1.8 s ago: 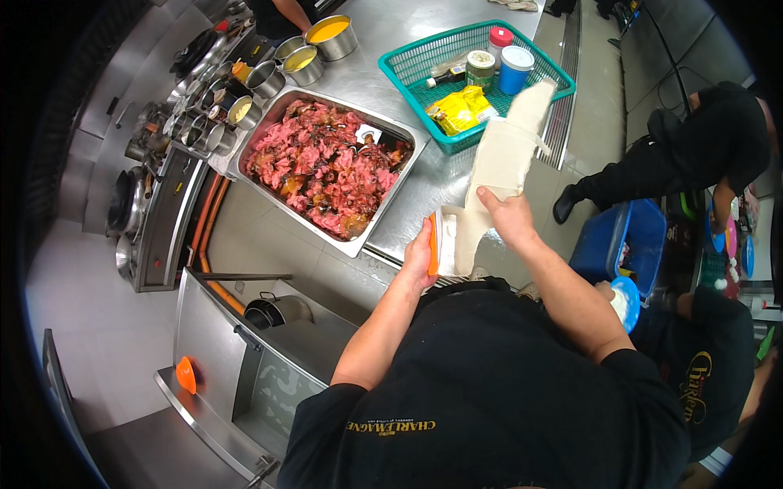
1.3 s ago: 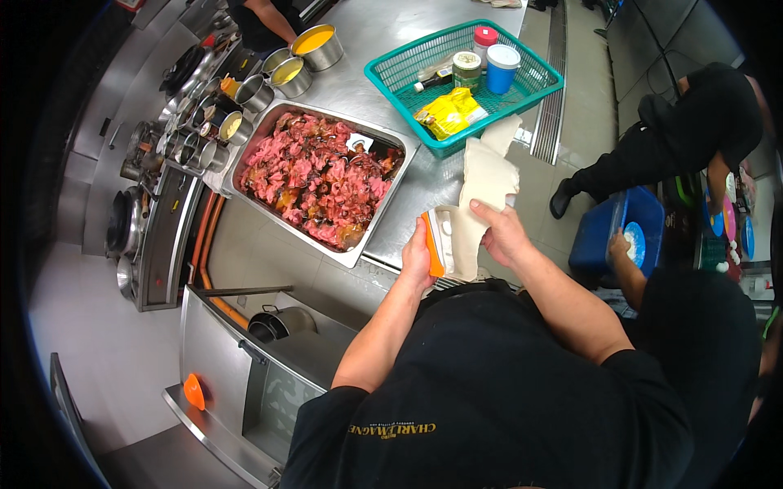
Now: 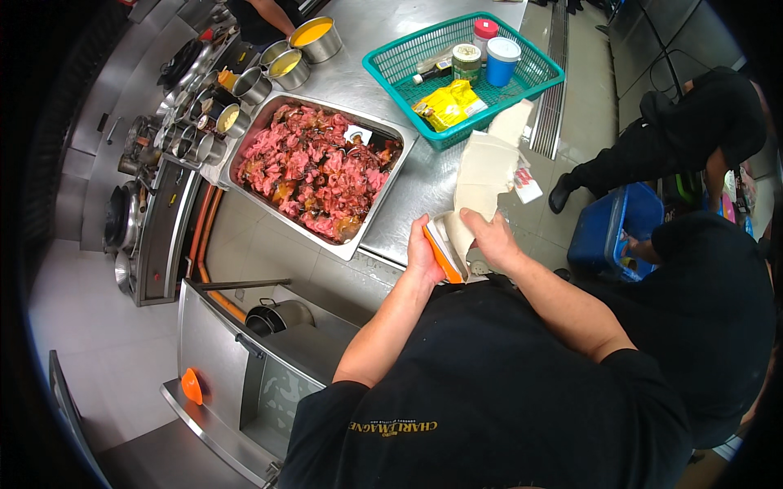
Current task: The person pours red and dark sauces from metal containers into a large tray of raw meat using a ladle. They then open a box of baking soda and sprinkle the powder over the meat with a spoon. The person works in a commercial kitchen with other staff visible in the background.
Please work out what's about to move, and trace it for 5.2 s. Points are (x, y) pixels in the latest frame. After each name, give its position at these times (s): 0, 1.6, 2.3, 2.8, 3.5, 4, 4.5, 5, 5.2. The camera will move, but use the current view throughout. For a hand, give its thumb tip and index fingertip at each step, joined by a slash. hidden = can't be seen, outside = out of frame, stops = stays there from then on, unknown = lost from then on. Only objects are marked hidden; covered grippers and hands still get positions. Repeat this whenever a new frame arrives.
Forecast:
orange baking soda box: (447, 249) (451, 257) (446, 249) (441, 250) (441, 238) (426, 241) (424, 239) (448, 237) (446, 230)
torn cardboard strip: (486, 171) (481, 193) (469, 206) (455, 211) (529, 214) (584, 204) (647, 220) (652, 214) (652, 214)
left hand: (425, 214)/(458, 213) (421, 216)/(455, 223) (419, 210)/(456, 213) (415, 206)/(449, 205) (408, 204)/(440, 209) (404, 208)/(434, 216) (408, 206)/(432, 217) (420, 201)/(454, 205) (413, 198)/(453, 199)
right hand: (465, 213)/(460, 212) (471, 242)/(468, 229) (469, 247)/(464, 233) (473, 253)/(471, 237) (495, 246)/(493, 241) (557, 227)/(557, 220) (642, 225)/(641, 216) (593, 241)/(593, 244) (530, 218)/(528, 221)

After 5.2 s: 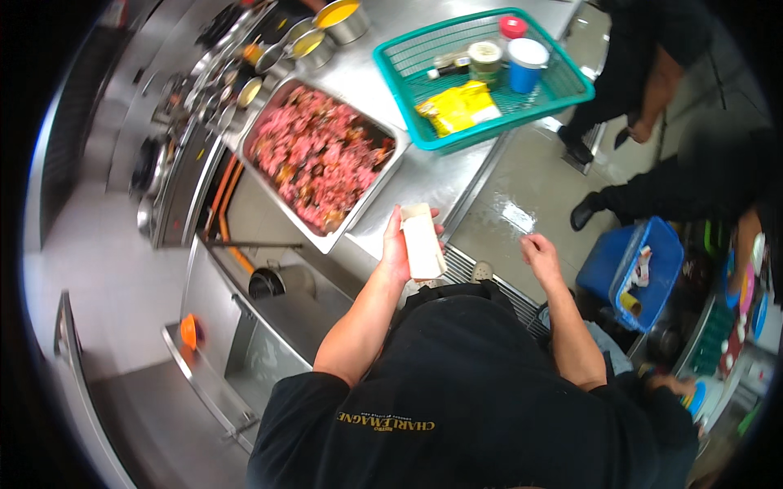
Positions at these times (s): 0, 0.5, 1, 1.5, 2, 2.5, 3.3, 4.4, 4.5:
orange baking soda box: (422, 243) (379, 257) (294, 281) (256, 273) (230, 231) (218, 202) (193, 157) (185, 152) (186, 147)
metal spoon: hidden hidden hidden hidden hidden hidden (159, 104) (192, 84) (186, 85)
left hand: (393, 206)/(436, 212) (338, 231)/(374, 218) (265, 268)/(285, 253) (233, 269)/(246, 251) (211, 228)/(224, 211) (204, 198)/(215, 184) (185, 155)/(192, 145) (179, 151)/(186, 143) (180, 146)/(187, 139)
right hand: (525, 241)/(523, 244) (378, 253)/(371, 241) (284, 273)/(286, 269) (237, 267)/(237, 264) (224, 226)/(225, 224) (212, 203)/(211, 201) (178, 152)/(179, 148) (201, 79)/(203, 78) (196, 80)/(199, 77)

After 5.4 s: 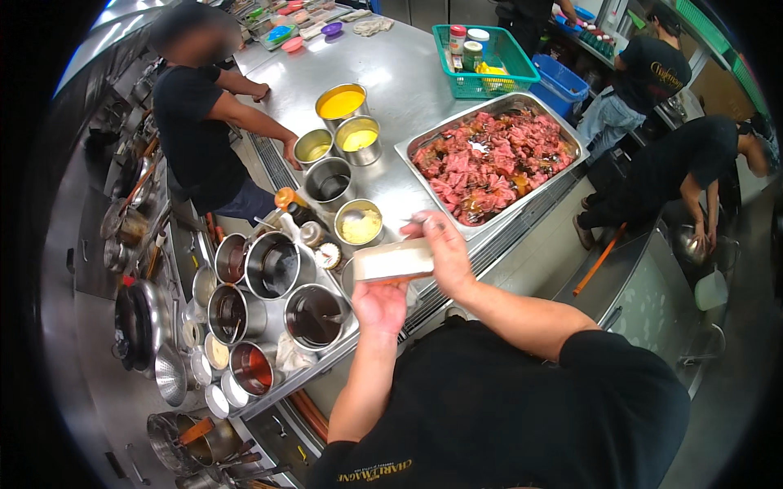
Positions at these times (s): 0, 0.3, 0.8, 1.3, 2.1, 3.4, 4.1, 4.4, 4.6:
orange baking soda box: (394, 262) (476, 223) (456, 201) (462, 196) stops
metal spoon: (398, 225) (491, 164) (511, 153) (501, 150) (519, 140) (524, 143) (524, 135) (523, 144) (525, 141)
left hand: (361, 268)/(376, 250) (439, 215)/(459, 214) (431, 198)/(428, 198) (439, 192)/(435, 191) (442, 191)/(435, 191) stops
right hand: (430, 220)/(414, 217) (512, 184)/(499, 178) (521, 201)/(517, 190) (515, 178)/(510, 179) (514, 176)/(512, 171) (517, 183)/(515, 176) (526, 170)/(523, 166) (519, 179)/(516, 175) (522, 179)/(519, 173)

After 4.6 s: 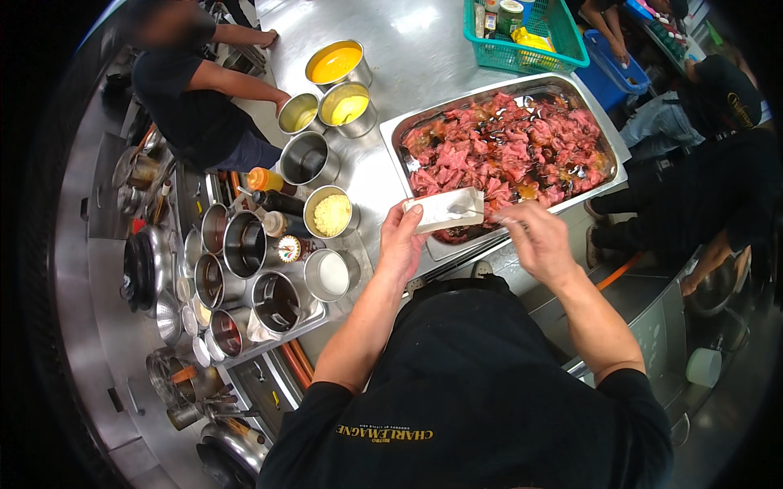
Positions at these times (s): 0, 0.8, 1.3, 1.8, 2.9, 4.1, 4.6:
orange baking soda box: (445, 209) (444, 208) (442, 210) (443, 210) (440, 214) hidden (408, 200)
metal spoon: (487, 214) (489, 211) (487, 214) (483, 218) (482, 223) (482, 202) (493, 187)
right hand: (507, 219)/(504, 212) (509, 223)/(506, 215) (505, 220)/(502, 213) (504, 227)/(501, 220) (500, 230)/(496, 223) (513, 195)/(502, 194) (536, 189)/(528, 183)

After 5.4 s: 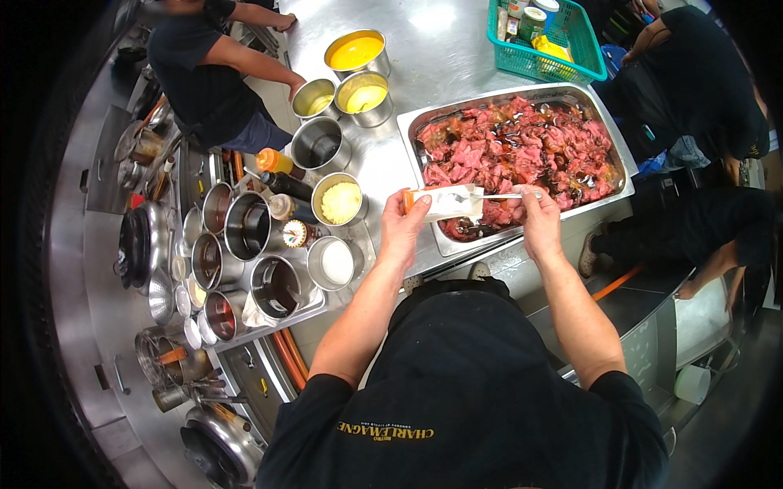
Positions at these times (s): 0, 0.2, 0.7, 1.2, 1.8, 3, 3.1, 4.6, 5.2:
orange baking soda box: (444, 202) (427, 192) (442, 197) (422, 187) (447, 199) (473, 185) (470, 183) (480, 176) (491, 174)
metal spoon: (489, 197) (498, 192) (489, 192) (504, 192) (489, 197) (527, 190) (529, 189) (559, 173) (538, 180)
left hand: (423, 198)/(413, 190) (405, 191)/(395, 183) (425, 192)/(414, 183) (403, 187)/(393, 179) (428, 195)/(417, 186) (456, 179)/(444, 171) (453, 177)/(440, 170) (468, 167)/(451, 163) (481, 166)/(468, 160)
right hand: (525, 189)/(513, 189) (544, 185)/(531, 184) (515, 194)/(507, 191) (552, 185)/(542, 181) (519, 190)/(508, 190) (568, 191)/(559, 188) (574, 190)/(564, 186) (596, 178)/(586, 174) (563, 178)/(554, 178)

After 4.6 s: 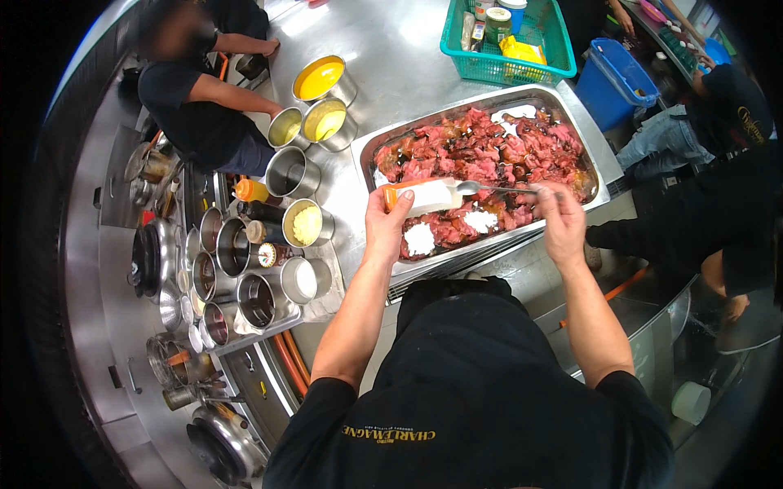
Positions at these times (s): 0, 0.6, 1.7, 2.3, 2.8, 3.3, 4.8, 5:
orange baking soda box: (423, 197) (435, 194) (408, 185) (450, 184) (468, 168) (485, 173) (482, 164) (478, 165)
metal spoon: (499, 188) (487, 195) (492, 204) (507, 184) (536, 179) (544, 172) (543, 181) (562, 180)
left hand: (406, 190)/(397, 186) (420, 187)/(415, 180) (392, 180)/(388, 173) (436, 177)/(425, 167) (450, 158)/(442, 155) (470, 162)/(458, 157) (469, 155)/(456, 150) (466, 157)/(453, 151)
right hand: (542, 191)/(532, 186) (514, 192)/(505, 192) (540, 205)/(531, 202) (526, 184)/(519, 180) (583, 177)/(572, 174) (572, 181)/(564, 174) (586, 184)/(576, 181) (601, 185)/(591, 182)

